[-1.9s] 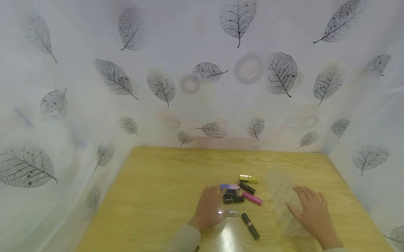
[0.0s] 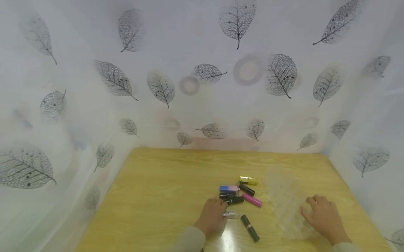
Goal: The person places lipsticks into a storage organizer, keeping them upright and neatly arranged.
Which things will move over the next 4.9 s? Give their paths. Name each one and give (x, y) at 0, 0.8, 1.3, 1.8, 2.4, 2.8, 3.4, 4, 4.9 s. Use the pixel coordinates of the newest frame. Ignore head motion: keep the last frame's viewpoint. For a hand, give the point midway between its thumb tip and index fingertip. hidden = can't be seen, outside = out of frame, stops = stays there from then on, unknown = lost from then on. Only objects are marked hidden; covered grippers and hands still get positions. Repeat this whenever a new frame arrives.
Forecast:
clear and silver lipstick: (231, 215) (231, 215) (231, 215) (235, 215) (235, 215) (235, 214) (237, 209) (239, 200) (239, 191)
left hand: (226, 213) (227, 214) (229, 215) (233, 215) (232, 214) (232, 214) (234, 209) (237, 200) (240, 194)

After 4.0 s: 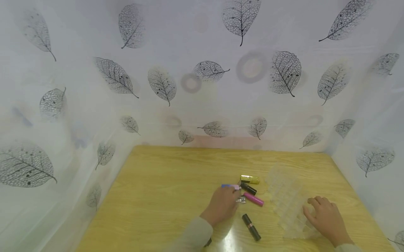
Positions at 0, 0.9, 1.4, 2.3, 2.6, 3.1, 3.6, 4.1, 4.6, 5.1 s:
clear and silver lipstick: (241, 200) (241, 191) (240, 190) (244, 190) (249, 191) (260, 188) (270, 185) (277, 183) (281, 184) (284, 186)
left hand: (239, 199) (242, 193) (243, 190) (250, 191) (254, 191) (266, 189) (276, 185) (282, 182) (287, 183) (290, 185)

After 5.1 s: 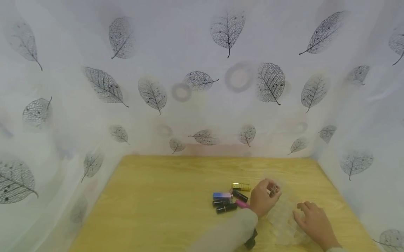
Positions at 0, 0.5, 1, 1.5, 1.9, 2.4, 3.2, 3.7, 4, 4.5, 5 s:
clear and silver lipstick: (274, 191) (274, 194) (273, 194) (272, 196) (271, 198) (270, 200) stops
left hand: (279, 190) (279, 192) (278, 192) (276, 194) (275, 196) (274, 199) (273, 200) (272, 199) (272, 199) (270, 198) (263, 202)

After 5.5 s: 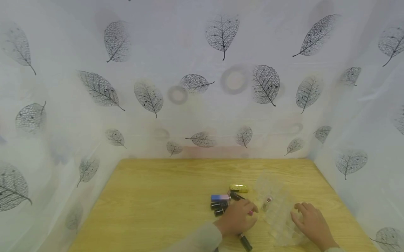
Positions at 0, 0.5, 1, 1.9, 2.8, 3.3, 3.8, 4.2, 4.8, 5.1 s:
black lipstick with rose-gold band: (244, 241) (244, 241) (244, 241) (244, 239) (248, 232) (249, 215) (248, 203) (248, 200) (245, 195) (245, 194)
left hand: (257, 216) (251, 231) (245, 236) (244, 240) (245, 234) (250, 217) (248, 206) (249, 202) (249, 197) (248, 197)

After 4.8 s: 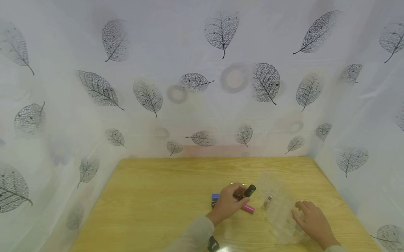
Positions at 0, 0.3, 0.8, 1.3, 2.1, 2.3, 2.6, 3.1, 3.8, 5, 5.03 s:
right hand: (294, 211) (294, 211) (296, 208) (290, 198) (256, 194) (252, 192) (249, 193) (251, 192) (251, 197) stops

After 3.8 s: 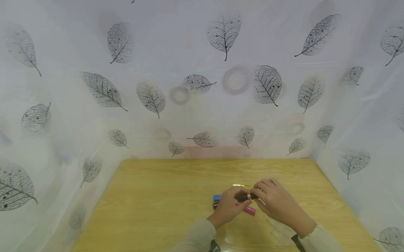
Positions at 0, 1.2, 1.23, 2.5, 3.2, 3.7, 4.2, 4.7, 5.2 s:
black lipstick with rose-gold band: (249, 196) (252, 194) (252, 194) (257, 197) (274, 202) (280, 208) stops
left hand: (252, 199) (254, 193) (255, 193) (260, 194) (277, 200) (282, 207) stops
right hand: (253, 197) (254, 200) (254, 200) (300, 205) (300, 211) (300, 214) (300, 214) (300, 213) (302, 217)

